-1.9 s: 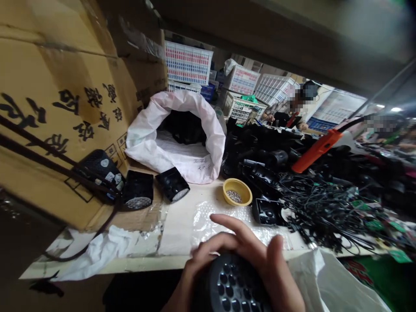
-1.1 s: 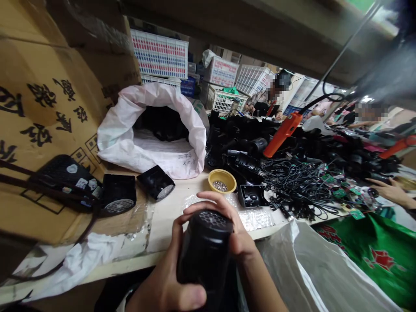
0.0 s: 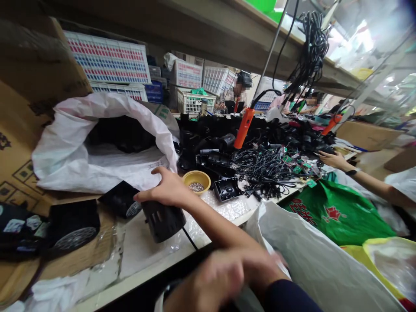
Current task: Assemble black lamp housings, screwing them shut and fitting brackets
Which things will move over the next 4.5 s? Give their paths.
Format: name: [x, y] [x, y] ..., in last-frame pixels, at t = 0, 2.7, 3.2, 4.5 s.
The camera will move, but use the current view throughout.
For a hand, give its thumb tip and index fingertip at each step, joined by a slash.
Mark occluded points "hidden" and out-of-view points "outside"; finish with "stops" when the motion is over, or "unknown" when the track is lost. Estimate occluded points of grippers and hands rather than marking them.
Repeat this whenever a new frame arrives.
black cylindrical lamp housing: [163, 217] [169, 265] [148, 244] [160, 246]
left hand: [215, 216]/[229, 201] [155, 268]/[157, 243] [139, 236]/[156, 222] [165, 233]/[149, 219]
right hand: [135, 200]/[152, 174] [141, 286]/[141, 263] [188, 186]/[191, 185] [161, 227]/[162, 228]

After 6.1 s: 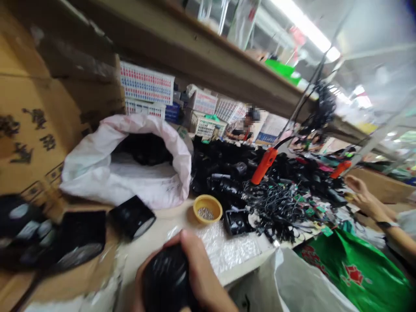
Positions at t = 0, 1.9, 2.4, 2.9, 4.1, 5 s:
black cylindrical lamp housing: [168, 279] outside outside outside outside [166, 277]

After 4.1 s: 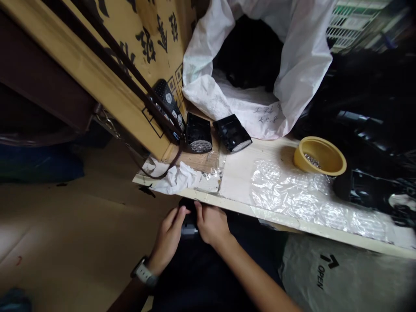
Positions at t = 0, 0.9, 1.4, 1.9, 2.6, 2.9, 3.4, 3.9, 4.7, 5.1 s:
black cylindrical lamp housing: [188, 221] [270, 189] [264, 192] [260, 197] [255, 197] [255, 200] [256, 197] [263, 198] [294, 215] [299, 216]
left hand: [184, 210]/[188, 213] [274, 179]/[245, 150] [263, 183]/[241, 156] [260, 187]/[236, 157] [253, 197]/[237, 159] [252, 202]/[232, 158] [255, 196]/[239, 156] [263, 200]/[240, 155] [304, 225]/[259, 151] [333, 238]/[267, 165]
right hand: [198, 202]/[196, 205] [309, 154]/[310, 158] [318, 150]/[310, 151] [302, 175]/[302, 179] [307, 152]/[307, 153] [306, 153]/[306, 153] [318, 153]/[317, 156] [320, 154]/[319, 156] unknown

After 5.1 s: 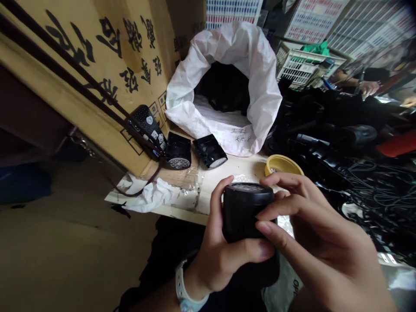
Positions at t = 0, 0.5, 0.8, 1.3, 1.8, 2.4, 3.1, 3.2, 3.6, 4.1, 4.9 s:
black cylindrical lamp housing: [250, 227] [265, 248] [258, 250] [229, 210] [230, 215] [232, 216] [228, 217] [228, 217] [227, 216] [232, 214] [231, 201]
left hand: [273, 246]/[233, 182] [298, 298]/[254, 210] [288, 285]/[247, 208] [227, 209]/[218, 172] [223, 214]/[215, 173] [228, 216]/[218, 175] [218, 216]/[217, 174] [220, 217]/[217, 174] [220, 213]/[215, 175] [227, 209]/[219, 173] [232, 193]/[227, 179]
right hand: [262, 220]/[264, 229] [277, 250]/[288, 254] [268, 240]/[272, 232] [280, 172]/[278, 173] [275, 174]/[277, 176] [277, 201]/[278, 207] [253, 236]/[260, 245] [254, 237]/[261, 246] [249, 242]/[270, 233] [277, 170]/[277, 171] [258, 212]/[257, 219]

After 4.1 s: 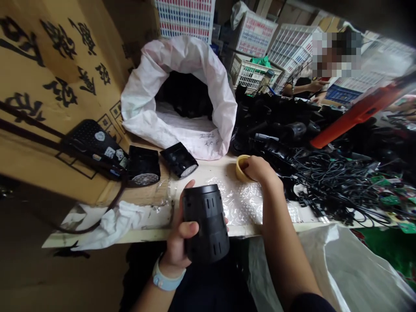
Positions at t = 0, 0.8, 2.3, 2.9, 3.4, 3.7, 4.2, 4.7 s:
black cylindrical lamp housing: [206, 223] [204, 210] hidden [210, 220] [210, 219] [212, 222] [209, 215] [206, 212]
orange electric screwdriver: [356, 114] hidden [386, 105] hidden hidden hidden hidden hidden
left hand: [198, 221]/[191, 183] [204, 202]/[198, 187] unknown
right hand: [244, 169]/[244, 169] [226, 217]/[226, 224] [323, 119]/[326, 122] [255, 151]/[269, 143] [228, 178]/[248, 179] [229, 193]/[247, 182] [313, 189]/[327, 160] [246, 227]/[265, 215]

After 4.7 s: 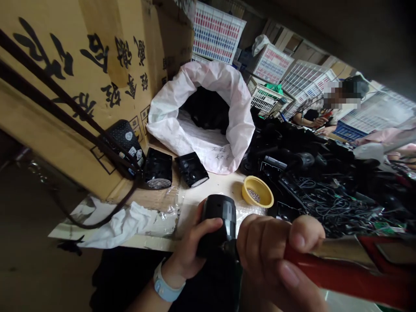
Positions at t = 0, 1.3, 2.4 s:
black cylindrical lamp housing: [218, 230] [215, 238] [216, 231]
orange electric screwdriver: [344, 264] [409, 212] [392, 199]
left hand: [221, 219]/[220, 204] [211, 239]/[217, 205] [206, 224]/[224, 215]
right hand: [286, 262]/[303, 252] [311, 199]/[333, 189] [304, 198]/[322, 185]

